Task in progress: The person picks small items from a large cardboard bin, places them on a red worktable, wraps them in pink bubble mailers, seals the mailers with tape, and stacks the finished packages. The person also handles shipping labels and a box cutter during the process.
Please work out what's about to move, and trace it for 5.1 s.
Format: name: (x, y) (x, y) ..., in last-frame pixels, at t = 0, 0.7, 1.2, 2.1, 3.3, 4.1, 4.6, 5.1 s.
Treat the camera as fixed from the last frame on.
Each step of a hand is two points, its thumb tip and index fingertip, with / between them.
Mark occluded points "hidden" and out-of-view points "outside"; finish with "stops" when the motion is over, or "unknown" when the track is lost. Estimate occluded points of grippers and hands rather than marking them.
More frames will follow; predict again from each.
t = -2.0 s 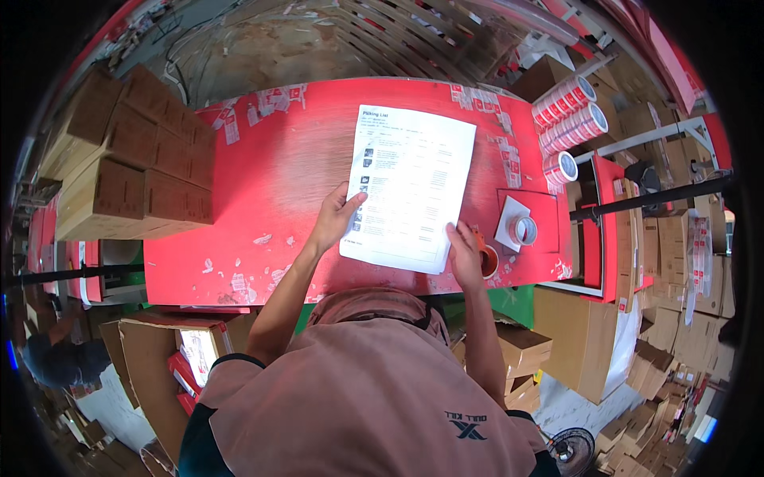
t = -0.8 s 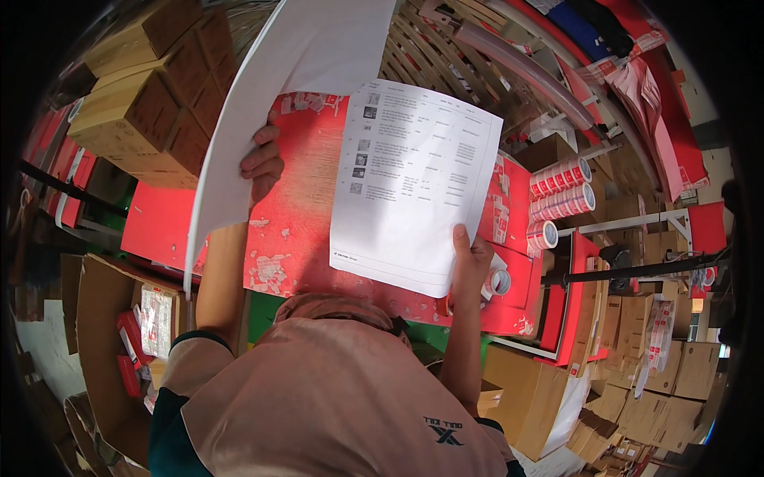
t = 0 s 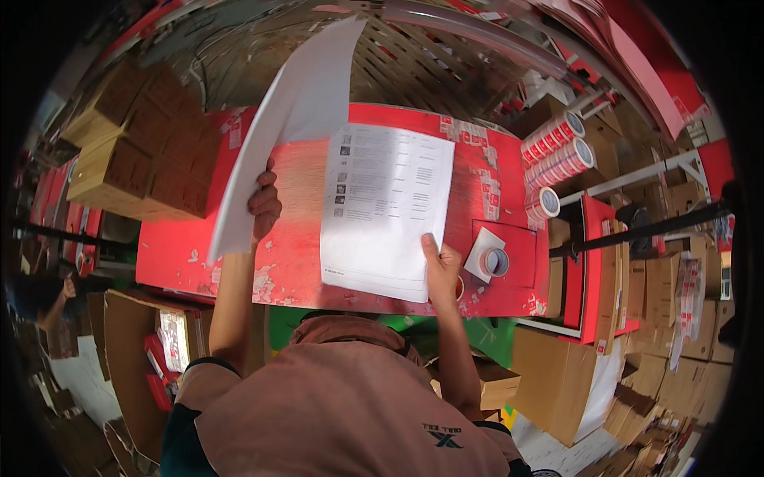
printed picking list sheets: (382, 210) (375, 229) (373, 223) hidden hidden hidden hidden hidden
orange tape dispenser: (457, 286) (441, 274) (394, 226) hidden hidden hidden hidden hidden
left hand: (243, 167)/(271, 159) (350, 231)/(348, 223) (341, 239)/(345, 218) (400, 466)/(402, 462) outside outside outside (577, 456)/(573, 452)
right hand: (426, 239)/(417, 252) (427, 291)/(441, 285) (369, 267)/(380, 256) outside outside outside outside (572, 469)/(570, 474)

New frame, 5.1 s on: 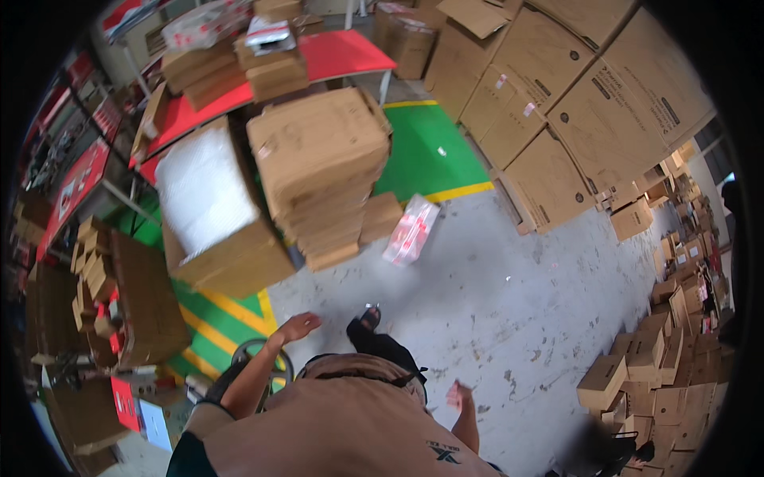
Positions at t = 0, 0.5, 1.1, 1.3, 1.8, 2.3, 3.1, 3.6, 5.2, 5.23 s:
brown Parroti carton: (275, 66) (275, 66) (275, 66) (275, 66) (261, 66) (275, 66) (347, 34) (418, 135) (433, 215) (431, 216)
brown Parroti carton: (279, 83) (279, 83) (279, 83) (279, 83) (279, 83) (307, 78) (393, 49) (463, 125) (426, 176) (424, 178)
long white box with red label: (271, 37) (271, 37) (271, 37) (271, 37) (271, 37) (275, 29) (291, 58) stops
long narrow brown box: (277, 10) (277, 10) (277, 10) (277, 10) (277, 10) (252, 22) (266, 60) (266, 60) hidden hidden
left hand: (319, 322)/(316, 319) (355, 260)/(357, 266) (388, 242)/(388, 248) (386, 203)/(387, 209) (257, 82)/(240, 100) (275, 66)/(264, 80) (353, 53)/(349, 63) (469, 174)/(450, 171) (434, 236)/(430, 238) (433, 236)/(429, 238)
right hand: (456, 379)/(451, 388) (423, 140)/(423, 137) (356, 103)/(352, 101) (300, 74)/(297, 72) (287, 33)/(284, 38) (304, 33)/(297, 42) (367, 10)/(365, 11) (422, 93)/(412, 89) (382, 154)/(383, 167) (386, 156)/(388, 169)

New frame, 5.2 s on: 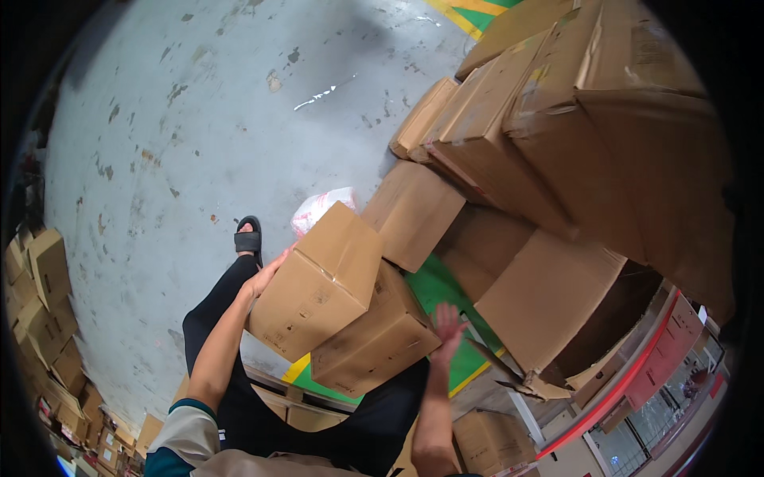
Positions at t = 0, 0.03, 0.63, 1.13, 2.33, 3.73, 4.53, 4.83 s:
brown Parroti carton: (316, 284) (318, 280) (344, 234) (381, 208) hidden hidden hidden hidden
brown Parroti carton: (376, 340) (378, 334) (428, 292) (438, 286) hidden hidden hidden hidden
small plain brown carton: (412, 215) (412, 215) (444, 187) hidden hidden hidden hidden hidden
left hand: (287, 250)/(296, 244) (289, 247)/(297, 242) (302, 194)/(312, 201) (344, 168)/(347, 169) unknown
right hand: (471, 322)/(451, 304) (462, 323)/(442, 305) (488, 273)/(466, 257) (463, 309)/(447, 299) outside unknown

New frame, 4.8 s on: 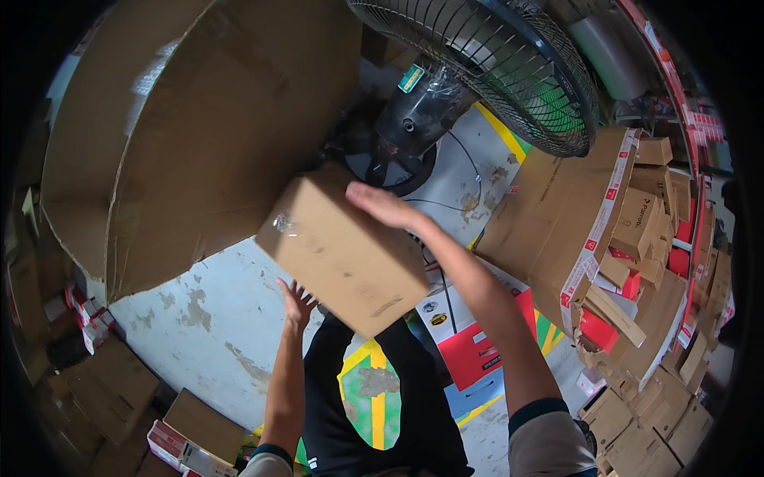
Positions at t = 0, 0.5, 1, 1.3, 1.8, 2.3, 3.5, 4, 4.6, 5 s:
orange tape dispenser: (668, 61) (668, 61) (668, 61) (668, 61) (668, 61) (668, 61) (660, 59) (675, 87) stops
brown Parroti carton: (286, 298) (310, 247) (335, 203) (335, 203) hidden hidden hidden hidden hidden hidden
brown Parroti carton: (343, 256) (321, 260) (306, 272) (292, 269) (292, 269) hidden hidden hidden hidden hidden
small plain brown carton: (337, 213) (360, 201) hidden hidden hidden hidden hidden hidden hidden hidden
left hand: (278, 282)/(300, 276) (270, 272)/(286, 261) (302, 271)/(281, 259) (289, 276)/(283, 265) (522, 213)/(521, 200) (583, 126)/(556, 113) unknown
right hand: (347, 199)/(354, 193) (377, 271)/(372, 265) (486, 418)/(472, 417) (489, 386)/(477, 378) (605, 246)/(595, 246) (611, 200)/(602, 201) (649, 57)/(654, 62) (666, 78)/(673, 86) (660, 53)/(657, 52) (646, 47)/(647, 49)

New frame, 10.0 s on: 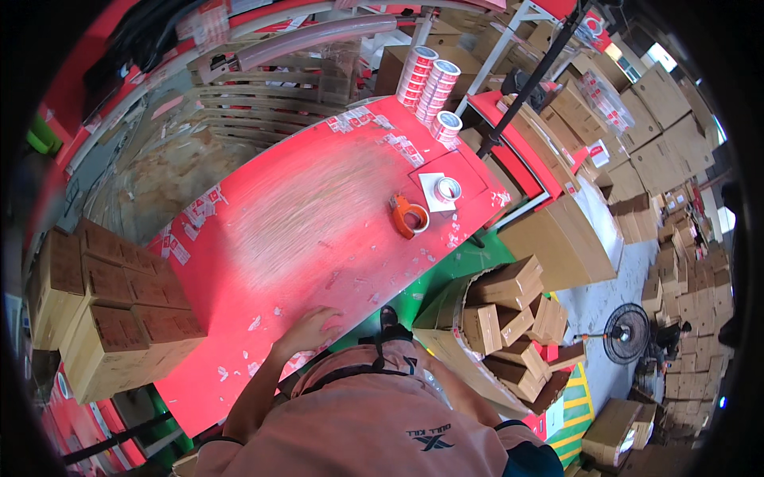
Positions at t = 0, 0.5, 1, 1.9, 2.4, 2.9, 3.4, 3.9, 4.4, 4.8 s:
yellow box cutter: hidden hidden (385, 242) (334, 247) stops
large cardboard bin of small boxes: (501, 334) (501, 334) (501, 334) (501, 334) (508, 336) (521, 302) (529, 284) (517, 254) stops
thin clear tape roll: (446, 190) (446, 190) (446, 190) (446, 190) (446, 190) (446, 190) (446, 190) (446, 187) (393, 181) (393, 181)
left hand: (338, 329)/(338, 316) (404, 331)/(398, 319) (373, 308)/(369, 304) (437, 289)/(429, 282) (452, 275)/(447, 273) (474, 240)/(468, 239) (481, 233)/(469, 226) (413, 341)/(402, 335) (394, 298)/(384, 296) (439, 224)/(437, 227)
right hand: (401, 346)/(399, 341) (436, 336)/(432, 330) (401, 247)/(397, 251) (511, 401)/(502, 402) (510, 400)/(503, 397) (512, 376)/(509, 375) (509, 359)/(502, 362) (439, 201)/(435, 191) (420, 180)/(418, 168) (447, 202)/(444, 191)

